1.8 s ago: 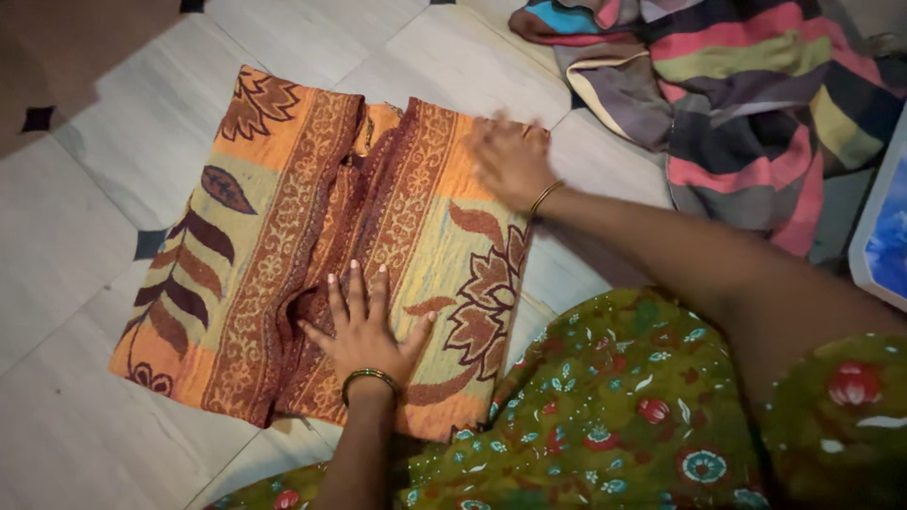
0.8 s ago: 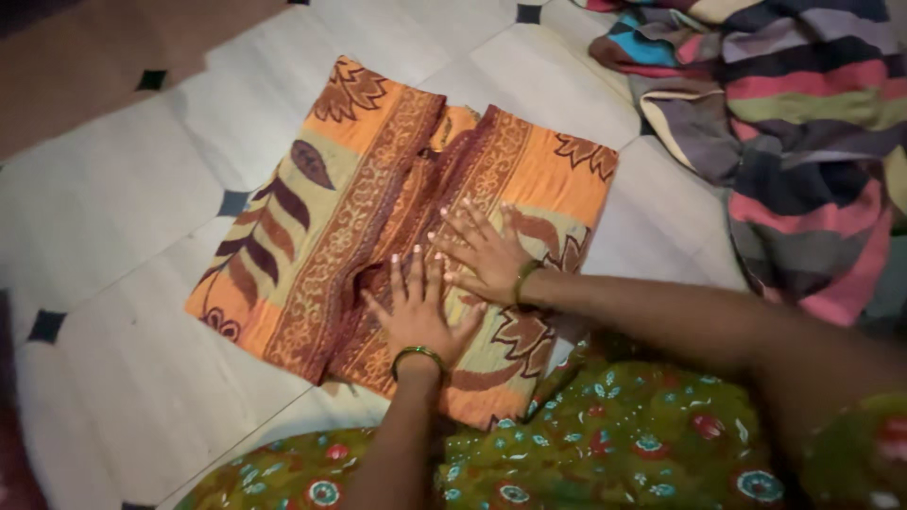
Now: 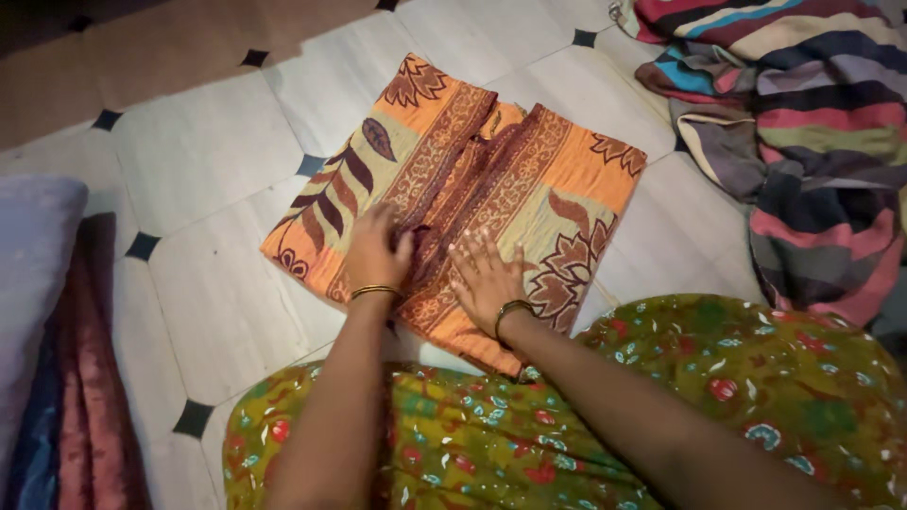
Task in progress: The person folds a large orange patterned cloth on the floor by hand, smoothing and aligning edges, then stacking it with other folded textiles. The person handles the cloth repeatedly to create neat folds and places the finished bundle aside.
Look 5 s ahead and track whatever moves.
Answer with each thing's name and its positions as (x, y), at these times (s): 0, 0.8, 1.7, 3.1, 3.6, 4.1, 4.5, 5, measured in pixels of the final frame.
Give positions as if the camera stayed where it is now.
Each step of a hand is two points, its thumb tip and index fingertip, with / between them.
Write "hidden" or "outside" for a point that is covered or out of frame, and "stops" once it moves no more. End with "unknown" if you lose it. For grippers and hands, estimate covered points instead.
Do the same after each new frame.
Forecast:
orange floral patterned cloth: (456, 215) (452, 209) (472, 205) (470, 197) stops
left hand: (409, 233)/(395, 204) (440, 236)/(436, 211) (394, 258)/(370, 221) (434, 219)/(407, 180) (429, 252)/(405, 230) (333, 244)/(294, 241) (368, 233)/(344, 210) (429, 216)/(397, 182)
right hand: (454, 279)/(454, 243) (453, 280)/(451, 241) (430, 295)/(414, 252) (437, 291)/(429, 253) (438, 292)/(435, 254) (440, 295)/(430, 258) (438, 294)/(430, 256) (446, 294)/(439, 259)

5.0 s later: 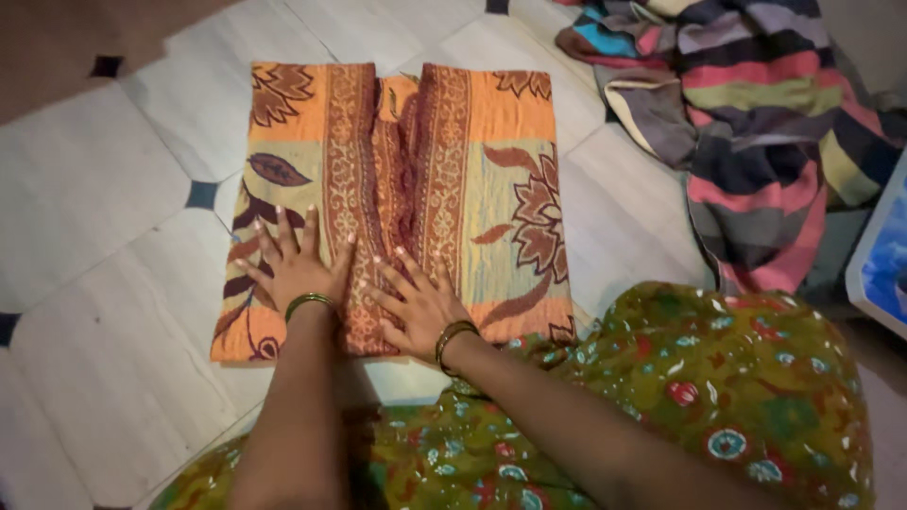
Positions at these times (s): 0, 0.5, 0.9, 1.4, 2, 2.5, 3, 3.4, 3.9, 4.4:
orange floral patterned cloth: (397, 210) (387, 214) (409, 264) (412, 237) (413, 223) (416, 235) (413, 223) (411, 230) (413, 264) (430, 253)
left hand: (353, 241)/(310, 206) (353, 305)/(293, 264) (449, 408)/(434, 368) (414, 327)/(386, 276) (319, 280)/(263, 256) (378, 326)/(321, 304) (317, 289)/(254, 278) (321, 310)/(257, 295) (328, 390)/(269, 368) (445, 322)/(438, 273)
right hand: (385, 327)/(373, 287) (418, 322)/(373, 292) (516, 275)/(502, 253) (420, 312)/(418, 268) (418, 307)/(416, 263) (417, 315)/(415, 272) (418, 302)/(416, 258) (419, 310)/(413, 266) (438, 320)/(432, 269) (437, 277)/(430, 229)

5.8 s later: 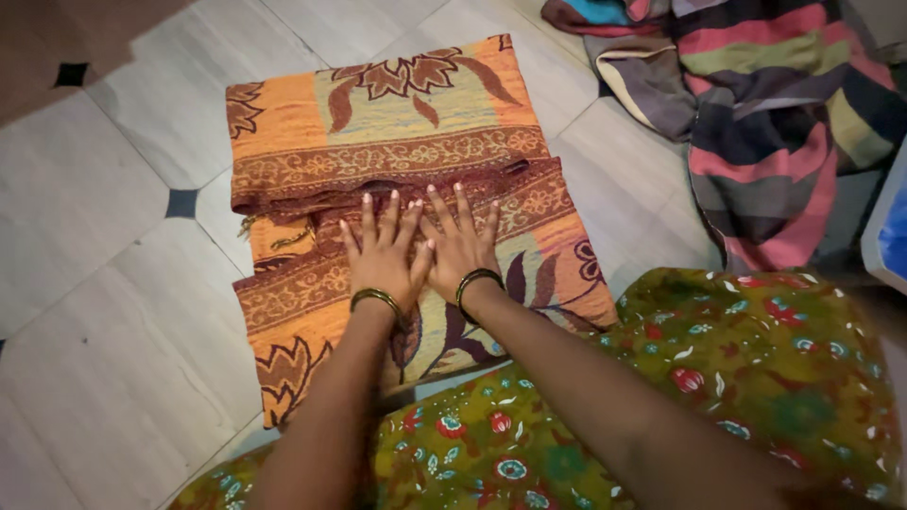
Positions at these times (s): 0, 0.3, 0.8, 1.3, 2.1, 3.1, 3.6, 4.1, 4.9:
orange floral patterned cloth: (405, 221) (414, 224) (405, 230) (402, 250) (395, 215) (437, 306) (415, 280) (401, 278) (409, 264)
left hand: (433, 245)/(420, 202) (407, 252)/(386, 211) (323, 299)/(273, 267) (410, 398)/(411, 336) (366, 341)/(357, 303) (307, 388)/(265, 368) (269, 306)/(248, 309) (224, 282)/(212, 288) (238, 275)/(200, 273)
right hand: (426, 244)/(422, 211) (420, 248)/(415, 206) (455, 264)/(442, 238) (474, 375)/(455, 357) (501, 292)/(486, 283) (597, 232)/(586, 211) (510, 163)/(531, 144) (495, 143)/(497, 152) (511, 150)/(524, 145)

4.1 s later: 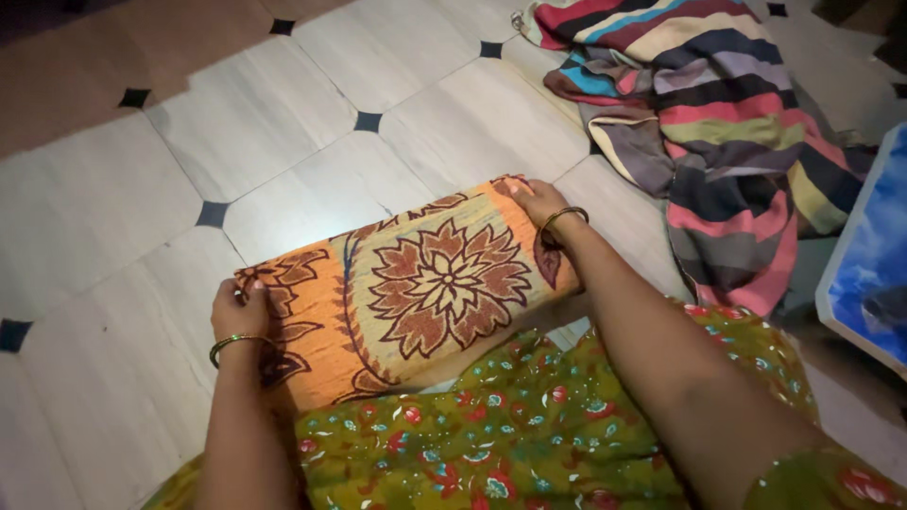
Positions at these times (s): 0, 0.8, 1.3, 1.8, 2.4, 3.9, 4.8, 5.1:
orange floral patterned cloth: (411, 293) (420, 282) (419, 271) (406, 278) (408, 285) (384, 322) (373, 321) (368, 314)
left hand: (254, 276)/(241, 281) (268, 271)/(235, 265) (271, 264)/(257, 249) (451, 292)/(434, 248) (445, 300)/(413, 246) (407, 352)/(341, 304) (467, 330)/(449, 283) (473, 340)/(447, 283)
right hand: (509, 185)/(510, 193) (522, 192)/(534, 190) (523, 185)/(530, 171) (484, 216)/(491, 159) (432, 274)/(434, 229) (440, 342)/(431, 304) (458, 295)/(461, 249) (454, 293)/(457, 249)

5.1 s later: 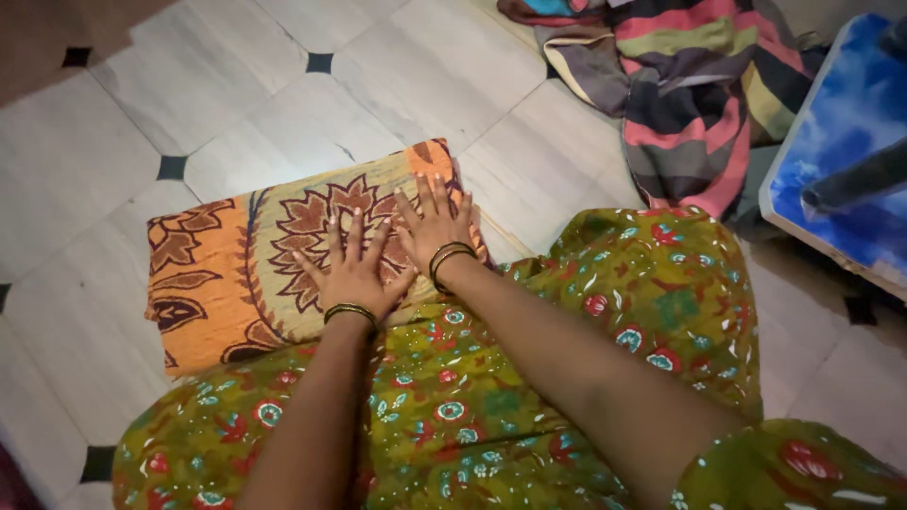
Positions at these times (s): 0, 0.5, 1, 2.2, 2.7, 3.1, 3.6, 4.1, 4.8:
orange floral patterned cloth: (312, 258) (317, 257) (298, 249) (296, 257) (286, 263) (280, 267) (294, 261) (292, 264) (286, 269)
left hand: (416, 273)/(387, 221) (396, 259)/(383, 221) (379, 238)/(335, 204) (396, 235)/(377, 201) (417, 259)/(381, 207) (403, 260)/(376, 219) (385, 242)/(373, 210) (414, 280)/(385, 231) (433, 303)/(381, 229)
right hand: (399, 231)/(397, 189) (394, 227)/(390, 183) (388, 238)/(384, 198) (397, 248)/(388, 211) (397, 236)/(382, 188) (397, 253)/(387, 203) (393, 240)/(386, 196) (403, 206)/(388, 185) (392, 267)/(384, 221)

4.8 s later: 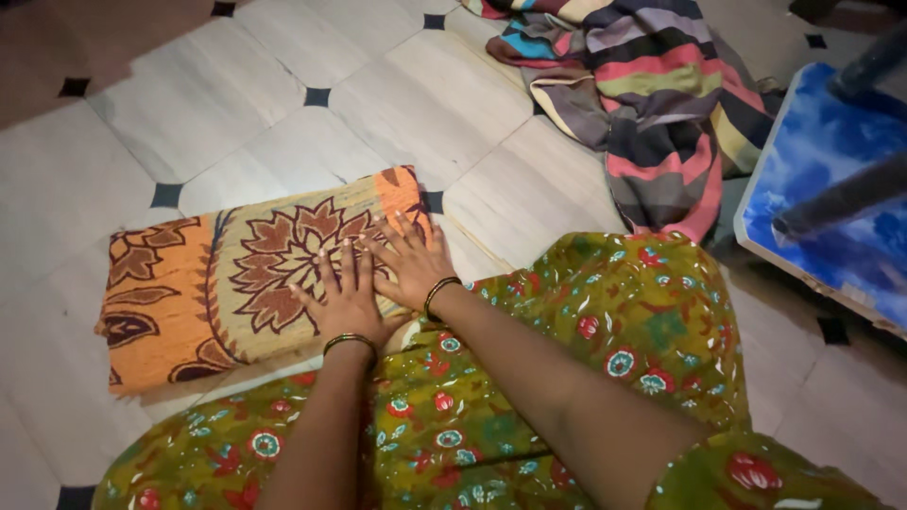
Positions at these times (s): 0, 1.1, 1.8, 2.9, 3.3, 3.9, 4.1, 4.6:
orange floral patterned cloth: (266, 280) (277, 276) (277, 275) (328, 270) (327, 274) (334, 274) (336, 275) (337, 281)
left hand: (414, 318)/(365, 244) (395, 323)/(366, 265) (398, 307)/(370, 262) (385, 285)/(359, 260) (376, 280)/(360, 250) (390, 302)/(372, 263) (392, 310)/(374, 272) (357, 299)/(320, 271)
right hand: (374, 281)/(368, 236) (394, 328)/(376, 253) (400, 313)/(374, 254) (453, 255)/(424, 240) (380, 274)/(372, 239) (391, 294)/(376, 249) (390, 302)/(380, 255) (416, 261)/(419, 227)

